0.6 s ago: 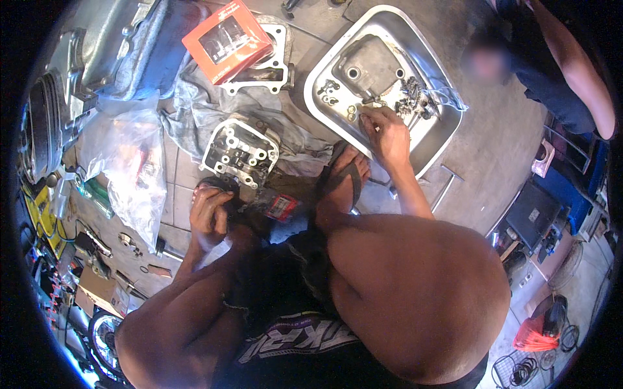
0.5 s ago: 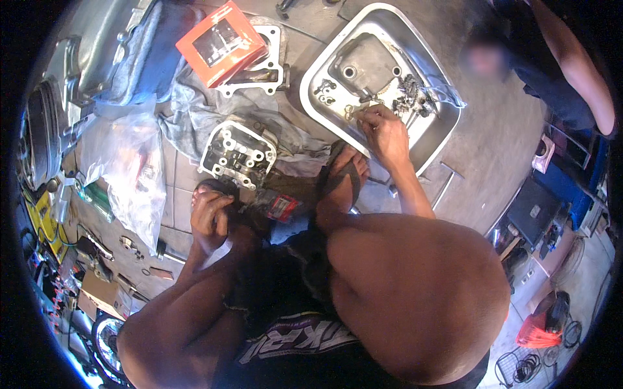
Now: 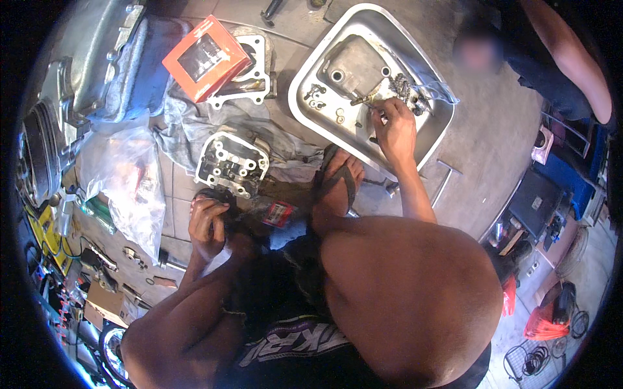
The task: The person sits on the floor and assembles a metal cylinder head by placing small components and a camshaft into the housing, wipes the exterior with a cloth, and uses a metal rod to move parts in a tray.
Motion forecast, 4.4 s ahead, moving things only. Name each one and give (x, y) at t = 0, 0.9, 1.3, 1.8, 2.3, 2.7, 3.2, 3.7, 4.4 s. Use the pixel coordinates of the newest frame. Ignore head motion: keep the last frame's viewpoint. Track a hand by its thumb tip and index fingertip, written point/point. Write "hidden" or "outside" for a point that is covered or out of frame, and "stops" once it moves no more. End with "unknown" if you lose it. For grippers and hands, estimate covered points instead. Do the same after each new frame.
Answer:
short steel rocker shaft pin: hidden (362, 108) (355, 112) (256, 187) (232, 201) (227, 184) stops
left hand: (218, 214)/(224, 205) (218, 214)/(226, 208) (222, 215)/(230, 208) (249, 206)/(243, 188) (233, 208)/(225, 198) (226, 197)/(219, 191) (226, 190)/(220, 183) stops
right hand: (375, 113)/(376, 103) (362, 114)/(368, 104) (356, 123)/(357, 113) (269, 191)/(265, 174) (254, 187)/(251, 179) (242, 167)/(196, 145) (240, 155)/(191, 146) (241, 155)/(202, 140) (245, 156)/(198, 148)

